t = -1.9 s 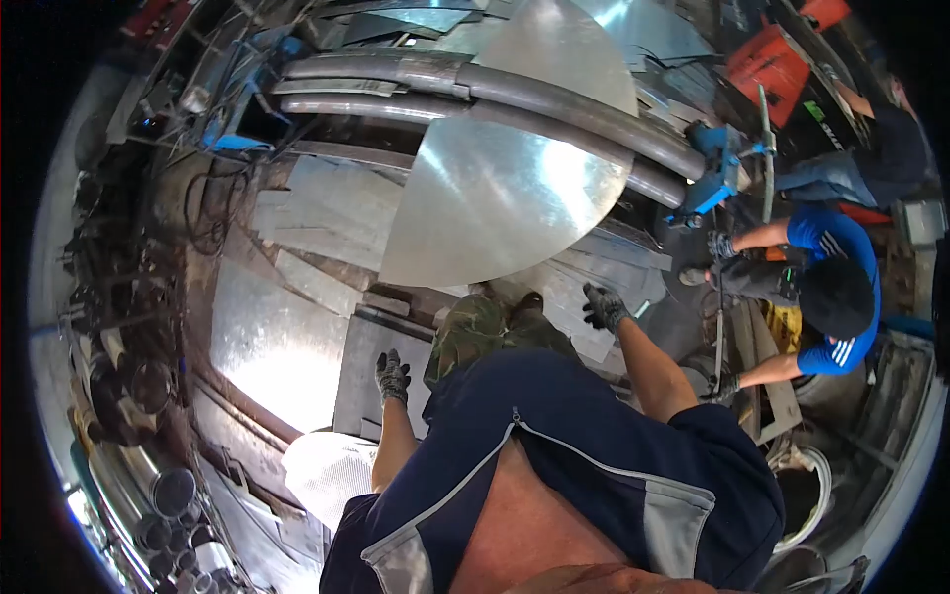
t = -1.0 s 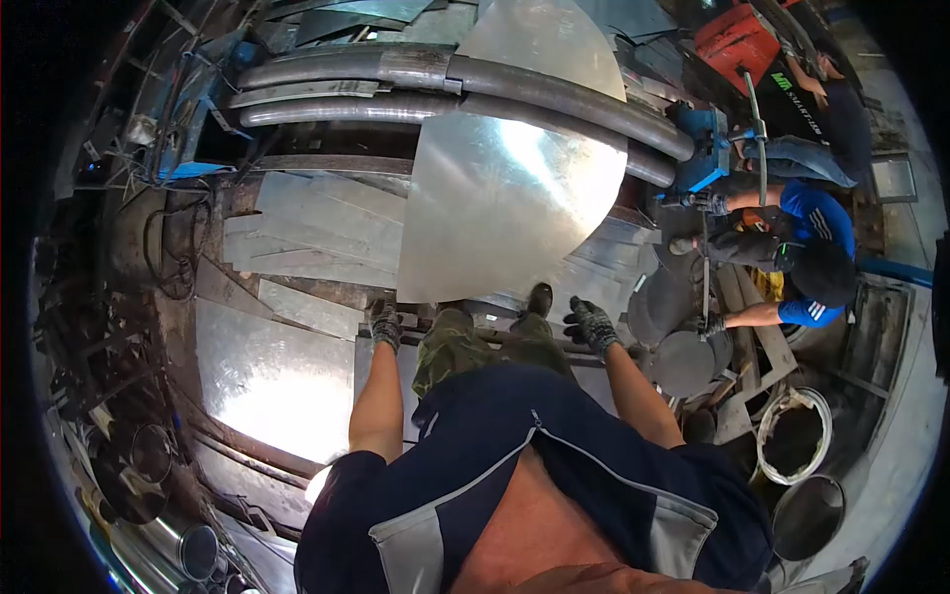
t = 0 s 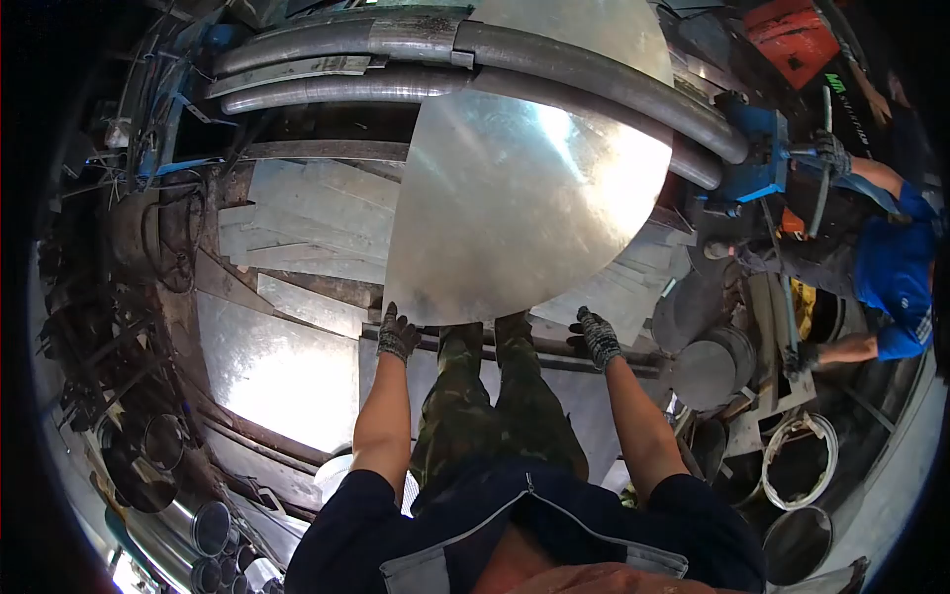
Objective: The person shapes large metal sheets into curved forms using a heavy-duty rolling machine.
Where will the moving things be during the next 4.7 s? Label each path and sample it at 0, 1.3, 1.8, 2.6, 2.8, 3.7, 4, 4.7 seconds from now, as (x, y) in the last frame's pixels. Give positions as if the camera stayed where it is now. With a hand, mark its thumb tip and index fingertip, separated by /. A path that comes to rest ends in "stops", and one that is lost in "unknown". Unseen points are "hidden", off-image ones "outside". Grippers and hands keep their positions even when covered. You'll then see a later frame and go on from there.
fan-shaped steel sheet: (522, 163) (523, 167) (519, 168) (512, 171) (512, 170) (515, 173) (503, 174) (493, 173)
left hand: (390, 301)/(408, 310) (375, 306)/(400, 305) (369, 293)/(396, 293) (354, 294)/(377, 294) (363, 301)/(377, 302) (355, 293)/(380, 290) (348, 293)/(374, 293) (331, 286)/(356, 295)
right hand: (582, 307)/(578, 314) (564, 282)/(543, 287) (565, 290)/(552, 302) (522, 294)/(537, 306) (535, 288)/(522, 310) (567, 265)/(564, 278) (558, 273)/(565, 296) (547, 279)/(543, 301)

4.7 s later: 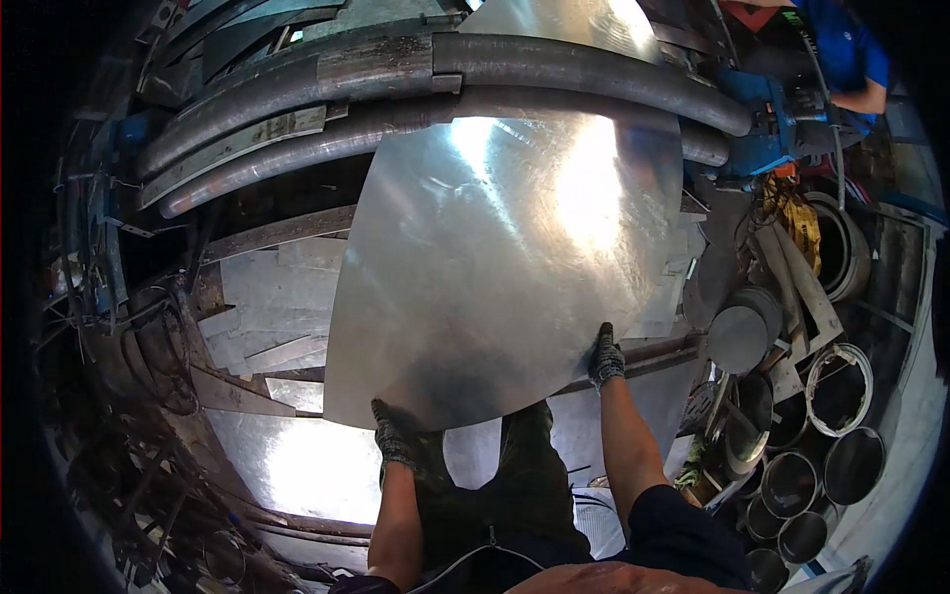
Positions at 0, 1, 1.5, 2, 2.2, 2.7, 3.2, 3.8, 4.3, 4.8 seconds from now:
left hand: (373, 401)/(399, 395) (363, 398)/(387, 389) (356, 402)/(380, 394) (360, 403)/(377, 403) (357, 401)/(382, 398) (359, 400)/(380, 399) (357, 402)/(380, 406) (363, 399)/(383, 404) (357, 403)/(380, 406) (350, 402)/(372, 401)
right hand: (607, 321)/(599, 339) (593, 331)/(597, 350) (599, 331)/(589, 350) (597, 330)/(590, 351) (599, 329)/(590, 348) (588, 334)/(591, 357) (591, 333)/(590, 358) (593, 334)/(588, 351) stops

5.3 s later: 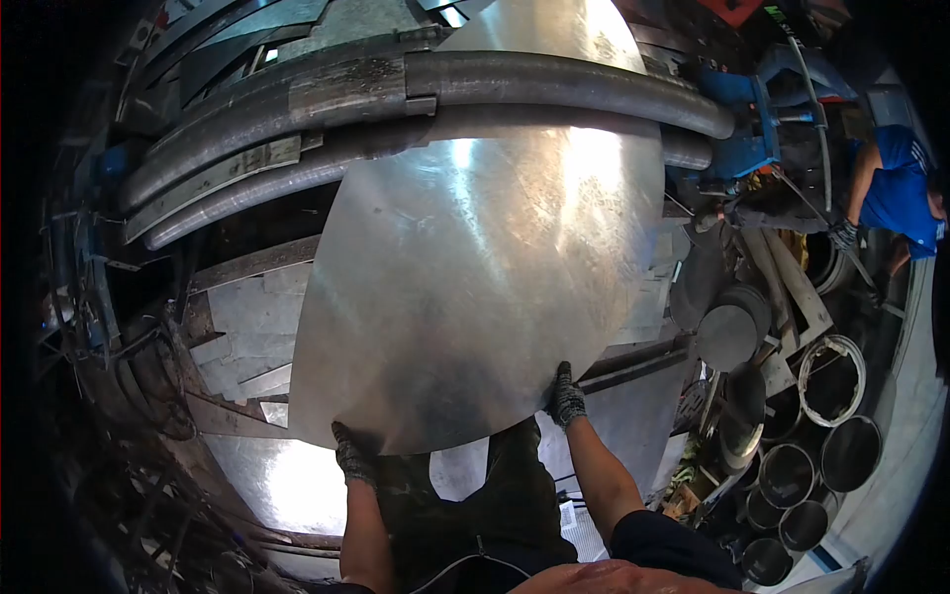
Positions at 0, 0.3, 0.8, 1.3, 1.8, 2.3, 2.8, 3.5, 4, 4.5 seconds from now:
fan-shaped steel sheet: (487, 249) (476, 254) (470, 263) (471, 264) (474, 265) (474, 267) (435, 277) (437, 276) (411, 269) (152, 315)
left hand: (332, 424)/(355, 419) (324, 422)/(347, 414) (310, 417)/(334, 407) (299, 412)/(323, 402) (359, 428)/(371, 415) (383, 431)/(375, 415) (343, 446)/(354, 434) (274, 418)/(285, 416) (69, 368)/(83, 351) (52, 282)/(56, 272)
right hand: (566, 361)/(553, 376) (556, 370)/(544, 384) (541, 378)/(535, 386) (533, 383)/(525, 393) (522, 389)/(513, 403) (529, 378)/(524, 386) (472, 404)/(440, 396) (446, 417)/(418, 420) (423, 416)/(401, 407) (137, 239)/(148, 203)

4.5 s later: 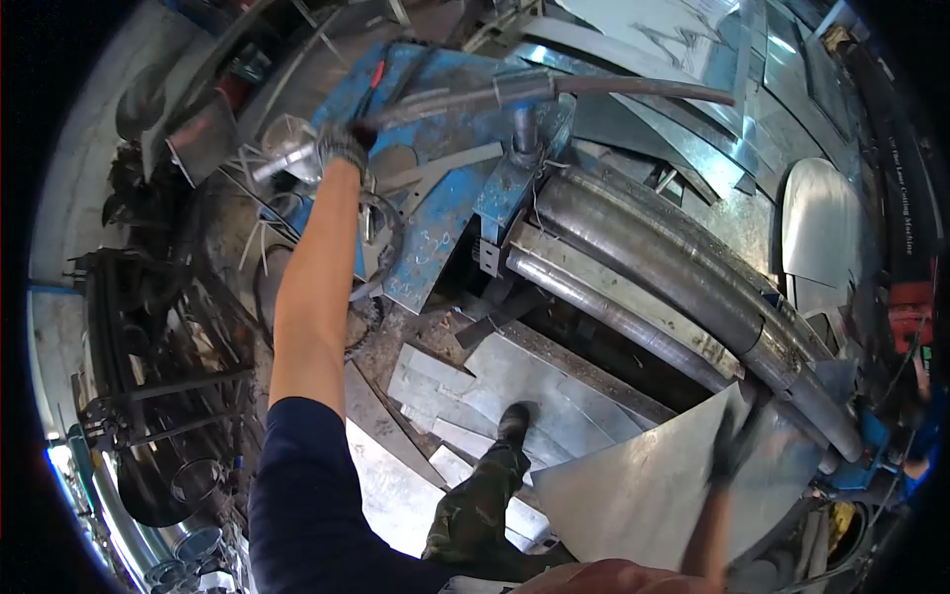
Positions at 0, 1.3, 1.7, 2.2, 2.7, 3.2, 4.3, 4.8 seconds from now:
fan-shaped steel sheet: (710, 484) (721, 495) (710, 489) (704, 480) (709, 488) (704, 493) (706, 507) (690, 497)
left hand: (333, 123)/(345, 119) (550, 495)/(548, 492) (564, 512)/(573, 507) (586, 530)/(590, 529) (570, 522)/(581, 528) (559, 531)/(569, 536) (562, 551)/(564, 569) (499, 515)/(525, 516)
right hand: (725, 408)/(754, 398) (622, 411)/(620, 400) (675, 577)/(663, 581) (665, 562)/(645, 556) (674, 568)/(659, 569) (669, 577)/(654, 579) (691, 586)/(674, 587) (686, 586)/(668, 584)

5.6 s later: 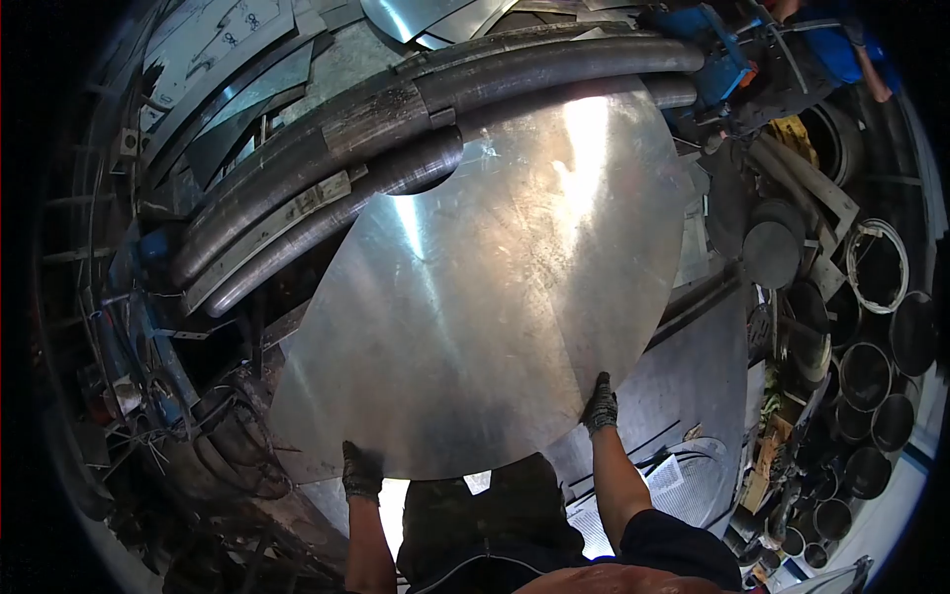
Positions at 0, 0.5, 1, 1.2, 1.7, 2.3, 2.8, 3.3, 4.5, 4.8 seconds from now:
fan-shaped steel sheet: (493, 285) (481, 292) (470, 293) (465, 293) (435, 295) (415, 295) (399, 296) (399, 314) (373, 279) (387, 292)
left hand: (342, 443)/(362, 430) (328, 436)/(346, 425) (321, 435)/(321, 423) (314, 436)/(315, 421) (258, 420)/(264, 404) (284, 394)/(293, 386) (279, 419)/(269, 411) (103, 472)/(104, 473) (192, 365)/(157, 327) (236, 262)/(218, 241)
right hand: (607, 372)/(601, 376) (597, 379)/(587, 383) (583, 388)/(579, 392) (578, 391)/(572, 395) (570, 394)/(553, 392) (568, 372)/(534, 366) (470, 384)/(459, 394) (440, 391)/(433, 400) (400, 396)/(393, 395) (388, 408)/(377, 408)

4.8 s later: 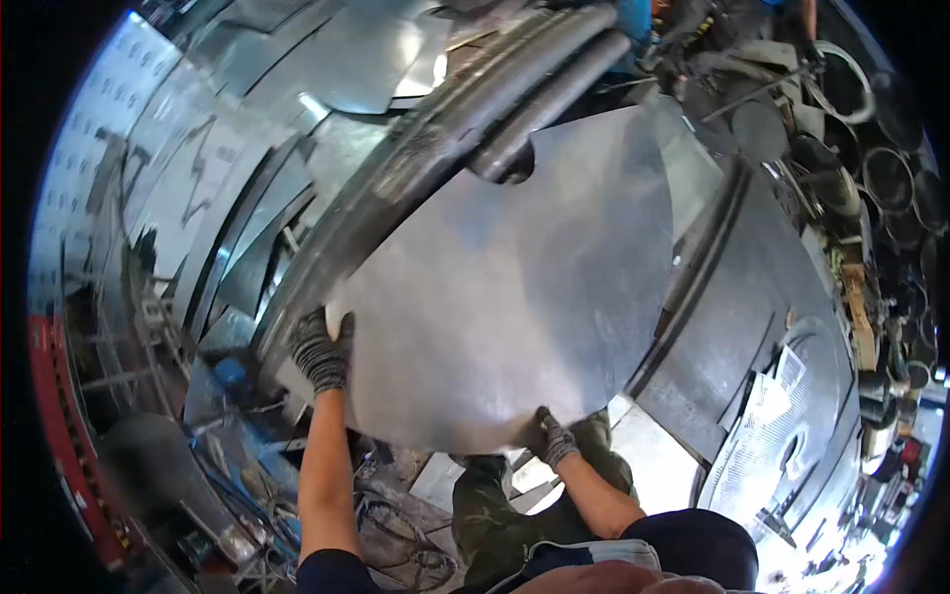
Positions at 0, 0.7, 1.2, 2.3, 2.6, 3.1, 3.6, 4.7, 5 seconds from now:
fan-shaped steel sheet: (505, 291) (606, 313) (606, 301) (613, 291) (602, 275) (550, 273) (544, 256) (549, 241) (562, 224)
left hand: (351, 317)/(320, 310) (404, 356)/(386, 367) (400, 352)/(384, 375) (414, 352)/(391, 369) (391, 382)/(377, 394) (337, 352)/(333, 371) (340, 362)/(336, 377) (371, 381)/(370, 386) (446, 321)/(428, 312)
right hand: (543, 411)/(532, 419) (671, 427)/(653, 429) (707, 396)/(687, 400) (729, 356)/(710, 362) (745, 338)/(727, 344) (716, 303)/(705, 316) (717, 285)/(709, 296) (678, 276)/(674, 302) (678, 272)/(676, 298)

